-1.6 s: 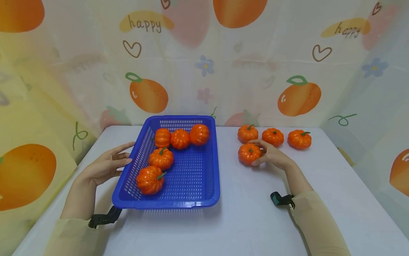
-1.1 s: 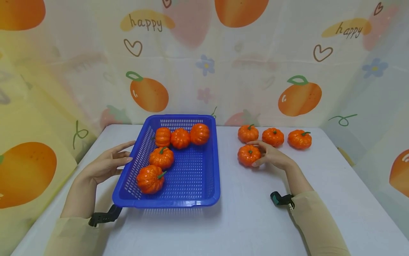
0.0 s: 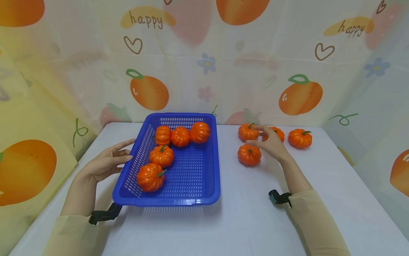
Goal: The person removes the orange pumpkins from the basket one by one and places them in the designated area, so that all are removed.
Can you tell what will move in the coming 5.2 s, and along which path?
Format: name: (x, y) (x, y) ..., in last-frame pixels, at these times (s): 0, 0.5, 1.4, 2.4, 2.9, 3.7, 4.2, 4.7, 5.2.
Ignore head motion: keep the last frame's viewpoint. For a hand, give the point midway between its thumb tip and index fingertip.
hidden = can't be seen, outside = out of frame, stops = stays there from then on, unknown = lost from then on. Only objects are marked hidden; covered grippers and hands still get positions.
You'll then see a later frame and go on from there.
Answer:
small orange pumpkin: (150, 178) (150, 178) (150, 178) (150, 178) (148, 184) (156, 182) (171, 162) (199, 129) (226, 120)
right hand: (245, 135) (231, 130) (171, 137) (145, 163) (146, 178) (156, 181) (160, 155) (196, 126) (223, 119)

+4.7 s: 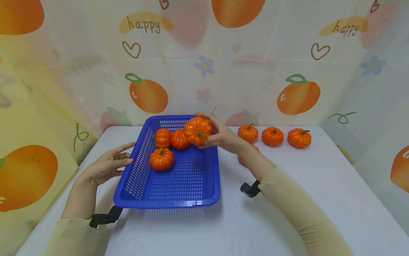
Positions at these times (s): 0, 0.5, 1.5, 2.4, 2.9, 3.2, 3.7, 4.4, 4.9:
small orange pumpkin: (198, 131) (225, 121) (274, 136) (278, 150) (277, 154) stops
right hand: (195, 128) (222, 120) (270, 134) (276, 148) (275, 151) (274, 152) (275, 152) (278, 136) (248, 106)

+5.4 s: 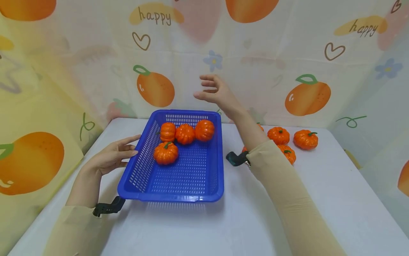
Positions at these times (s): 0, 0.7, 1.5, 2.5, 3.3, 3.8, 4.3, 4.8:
small orange pumpkin: (166, 153) (166, 153) (166, 153) (167, 154) (164, 130) (175, 110) (198, 102) (227, 105)
right hand: (194, 87) (156, 118) (158, 146) (163, 151) (158, 127) (170, 105) (194, 97) (224, 100)

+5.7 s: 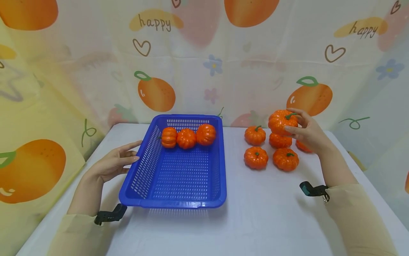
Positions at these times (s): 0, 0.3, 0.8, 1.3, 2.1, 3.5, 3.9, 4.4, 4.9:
small orange pumpkin: (283, 123) (297, 130) (310, 145) (319, 158) (318, 162) stops
right hand: (281, 117) (295, 126) (308, 141) (315, 153) (317, 157) (325, 133) (305, 122) (258, 117) (223, 121)

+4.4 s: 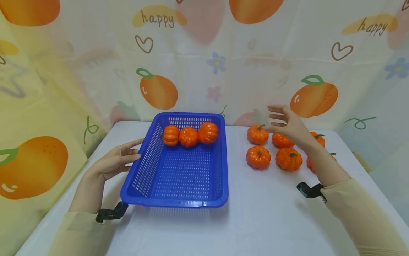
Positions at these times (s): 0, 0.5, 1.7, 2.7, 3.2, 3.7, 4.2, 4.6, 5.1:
small orange pumpkin: (208, 133) (208, 133) (207, 134) (206, 126) (210, 116) (225, 113) (246, 121) (258, 149) (267, 177)
right hand: (261, 117) (225, 119) (198, 129) (199, 125) (204, 116) (220, 110) (240, 119) (253, 146) (263, 172)

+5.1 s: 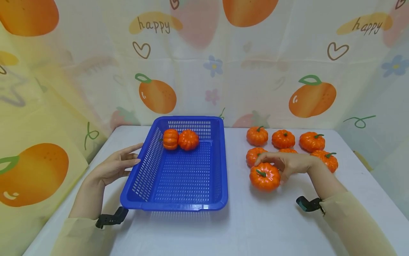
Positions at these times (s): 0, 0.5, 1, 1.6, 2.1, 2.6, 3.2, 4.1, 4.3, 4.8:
small orange pumpkin: (265, 177) (265, 189) stops
right hand: (263, 173) (262, 184) (264, 181) (266, 177) (263, 165) (225, 128) (186, 110) (178, 127) (179, 129) (181, 137)

